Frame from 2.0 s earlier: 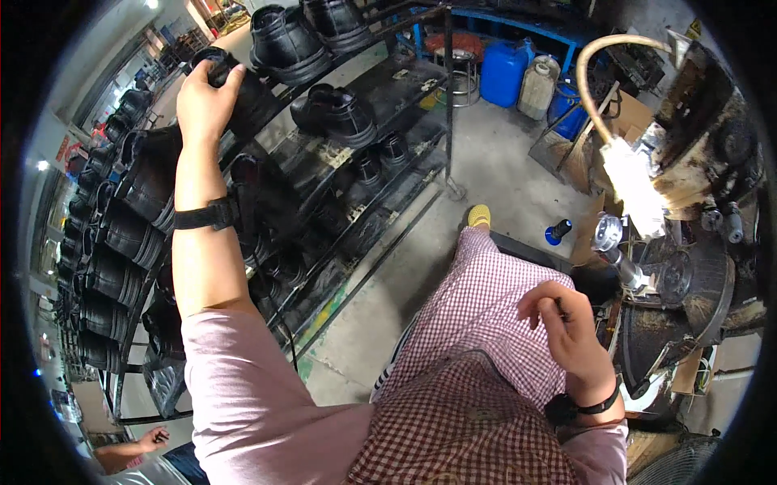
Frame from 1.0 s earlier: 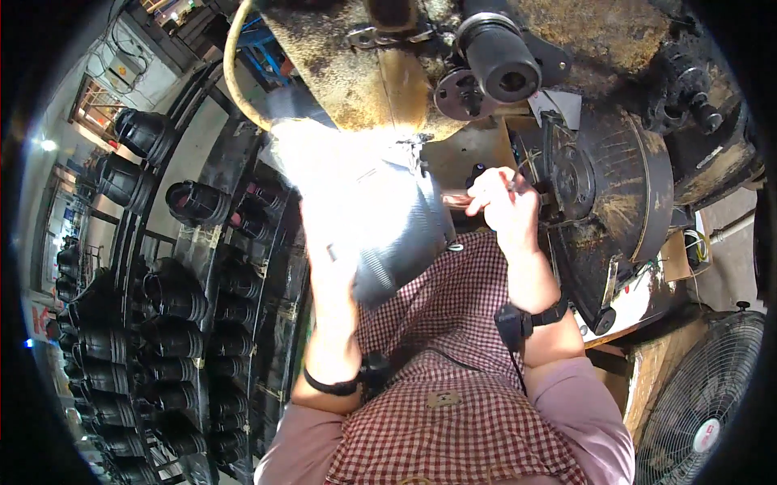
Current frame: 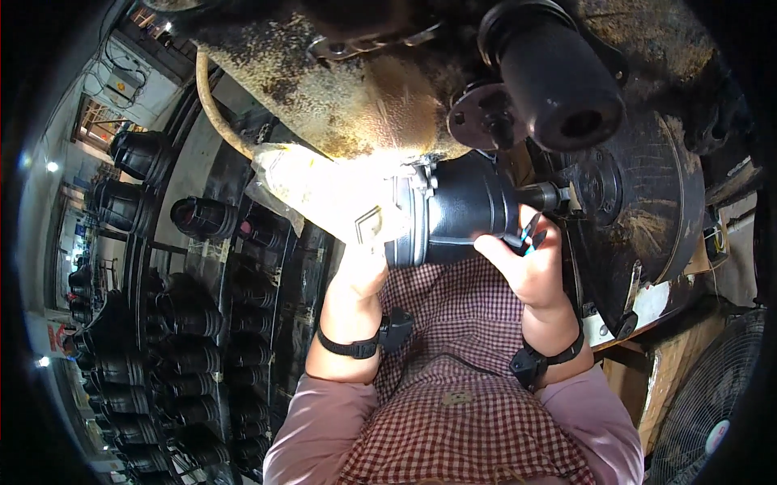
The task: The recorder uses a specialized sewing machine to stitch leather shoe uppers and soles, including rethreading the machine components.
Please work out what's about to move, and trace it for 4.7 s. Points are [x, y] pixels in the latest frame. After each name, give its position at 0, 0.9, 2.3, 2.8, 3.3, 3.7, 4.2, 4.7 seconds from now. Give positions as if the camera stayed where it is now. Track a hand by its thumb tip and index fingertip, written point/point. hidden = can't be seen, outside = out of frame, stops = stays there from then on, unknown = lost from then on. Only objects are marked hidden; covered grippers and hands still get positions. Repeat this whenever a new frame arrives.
black leather shoe: [449, 212] [458, 245] [451, 220] [452, 208] [471, 274] [482, 287] [468, 264] [450, 222]
left hand: [395, 212]/[405, 171] [440, 270]/[403, 205] [432, 263]/[421, 178] [383, 173]/[422, 158] [372, 173]/[372, 147] [471, 363]/[425, 273] [420, 300]/[403, 223] [405, 212]/[389, 180]
right hand: [475, 240]/[484, 219] [493, 239]/[509, 225] [498, 179]/[482, 147] [499, 186]/[494, 177] [512, 266]/[503, 225] [513, 248]/[501, 208] [538, 243]/[507, 214] [519, 241]/[504, 204]

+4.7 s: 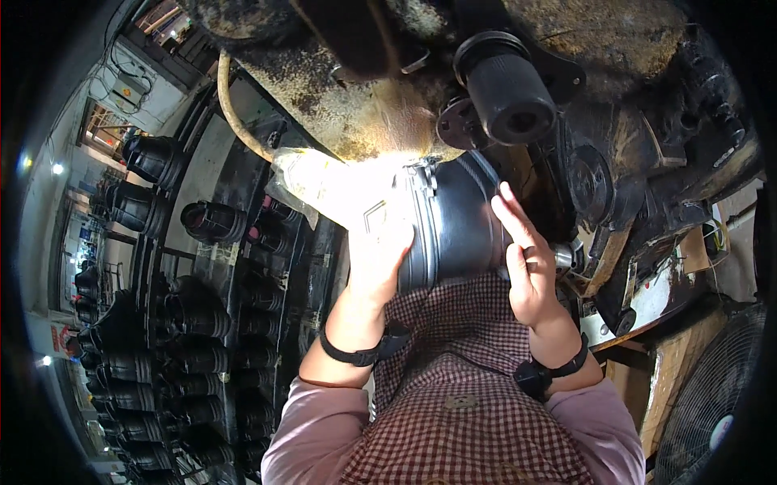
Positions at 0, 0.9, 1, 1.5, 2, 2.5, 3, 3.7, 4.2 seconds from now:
black leather shoe: [449, 222] [333, 243] [319, 239] [334, 267] [124, 293] stops
black leather shoe: [135, 209] [135, 209] [135, 209] [135, 209] [135, 209] [141, 206] [397, 282] [446, 220] [449, 221]
blue-handled thread snips: hidden [441, 284] [400, 288] [395, 297] [390, 307] [429, 292] [460, 279] [513, 218] [517, 242]
left hand: [407, 214]/[392, 184] [348, 288]/[298, 252] [359, 291]/[298, 255] [310, 325]/[316, 251] [137, 318]/[138, 281] [131, 192]/[122, 201] [405, 337]/[389, 338] [400, 205]/[388, 170] [405, 214]/[398, 176]
right hand: [515, 239]/[500, 205] [420, 283]/[432, 270] [388, 285]/[402, 277] [402, 286]/[385, 271] [387, 309]/[359, 290] [434, 306]/[421, 277] [437, 303]/[454, 291] [479, 225]/[474, 214] [469, 251]/[476, 226]

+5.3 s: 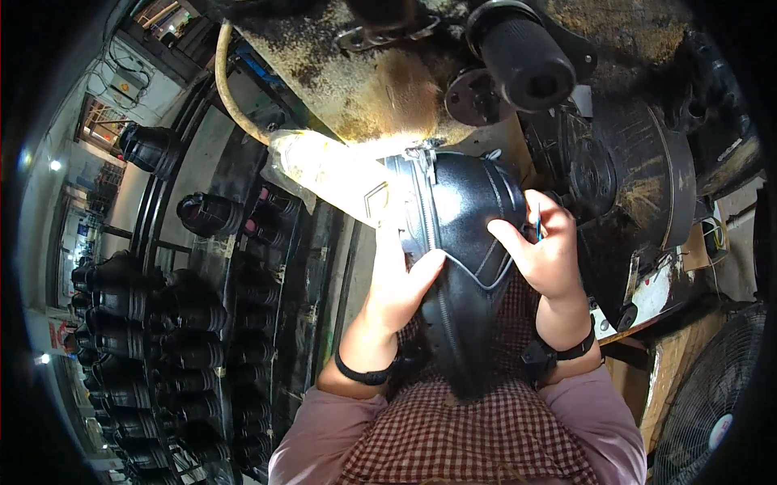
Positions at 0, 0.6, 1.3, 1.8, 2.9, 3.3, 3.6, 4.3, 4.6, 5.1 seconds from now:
black leather shoe: [461, 249] [453, 242] [446, 216] [451, 202] [474, 267] [457, 239] [449, 214] [318, 246] [308, 281] [292, 332]
blue-handled thread snips: [538, 228] hidden hidden hidden hidden hidden hidden [455, 250] [452, 262] [447, 281]
left hand: [442, 256]/[398, 197] [434, 288]/[404, 208] [421, 223]/[412, 158] [390, 168]/[428, 147] [428, 305]/[424, 231] [408, 228]/[397, 188] [396, 192]/[389, 169] [296, 281]/[276, 239] [286, 324]/[270, 275] [300, 368]/[293, 340]
right hand: [492, 223]/[511, 220] [518, 185]/[508, 163] [494, 174]/[481, 139] [499, 175]/[492, 162] [544, 228]/[510, 213] [531, 236]/[510, 205] [525, 219]/[508, 188] [455, 258]/[461, 250] [373, 251]/[360, 223] [453, 298]/[445, 291]

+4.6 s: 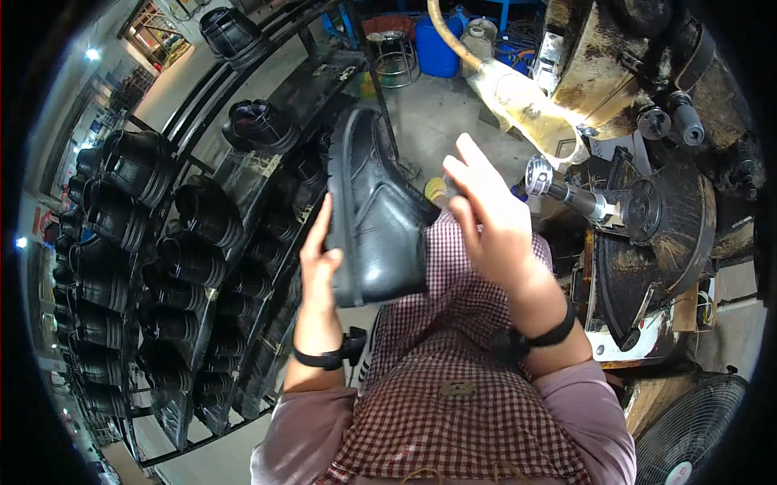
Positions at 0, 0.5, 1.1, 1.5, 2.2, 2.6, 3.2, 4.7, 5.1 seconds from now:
black leather shoe: [376, 216] [329, 266] [329, 215] [304, 219] [197, 82] [216, 93] [216, 93] hidden hidden
blue-handled thread snips: [526, 238] [512, 255] [495, 273] [510, 289] [665, 340] [663, 316] [522, 245] [491, 229] [496, 223]
left hand: [334, 253]/[328, 199] [321, 308]/[321, 278] [370, 264]/[373, 228] [362, 278]/[373, 234] [149, 98]/[160, 89] [220, 159]/[215, 131] [481, 197]/[487, 173] [502, 208]/[509, 194] [507, 209]/[514, 197]
right hand: [462, 205]/[461, 175] [499, 277]/[492, 270] [492, 283]/[495, 273] [500, 287]/[493, 278] [661, 320]/[668, 318] [665, 301]/[670, 301] [495, 237]/[502, 220] [519, 190]/[513, 181] [531, 199]/[524, 174]

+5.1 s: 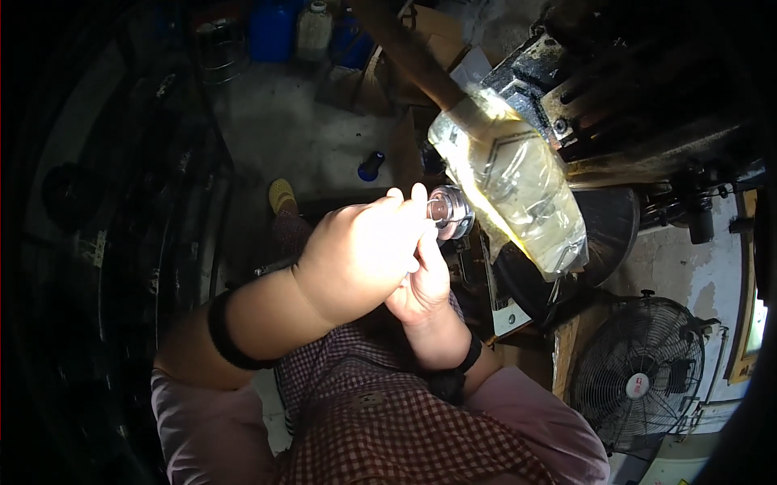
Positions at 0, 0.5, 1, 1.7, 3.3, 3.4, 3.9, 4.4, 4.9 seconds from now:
blue-handled thread snips: [394, 269] [401, 260] [492, 352] hidden hidden hidden [609, 384] [598, 399] [588, 412]
metal bobbin case: [439, 211] [384, 228] [463, 365] [537, 310] stops
left hand: [408, 253]/[413, 234] [365, 246]/[371, 251] [423, 360]/[425, 355] [583, 269]/[585, 264] [498, 332]/[507, 333] [503, 333]/[512, 335] [547, 331]/[556, 330] [554, 345]/[555, 345] [584, 349]/[590, 348]
right hand: [427, 224]/[411, 191] [368, 263]/[366, 219] [443, 367]/[451, 339] [513, 309]/[522, 303] [598, 275]/[586, 280] [605, 287]/[594, 292] [618, 387]/[598, 394] [622, 396]/[604, 403] [615, 421]/[598, 427]

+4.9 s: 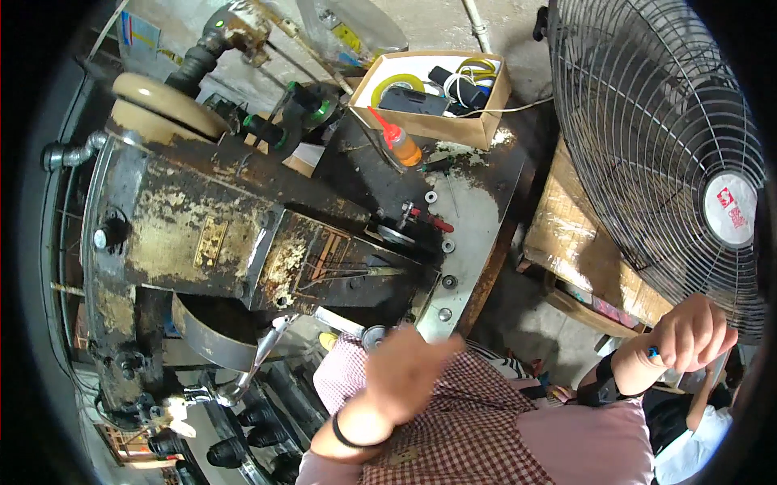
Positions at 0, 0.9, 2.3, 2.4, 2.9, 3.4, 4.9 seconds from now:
blue-handled thread snips: [658, 354] hidden [449, 303] [447, 305] [431, 315] [398, 335] [352, 443]
small metal bobbin: [448, 246] [448, 246] [448, 246] [448, 246] [455, 236] [336, 347] [296, 441]
left hand: [445, 349]/[466, 331] [390, 382]/[385, 381] [332, 403]/[325, 393] [334, 401]/[327, 394] [286, 392]/[288, 382] [265, 410]/[280, 401] [322, 439]/[324, 426]
right hand: [732, 330]/[701, 360] [464, 374]/[473, 345] [440, 315]/[442, 291] [448, 293]/[451, 277] [458, 240]/[456, 229] [367, 338]/[352, 308] [334, 438]/[306, 417]

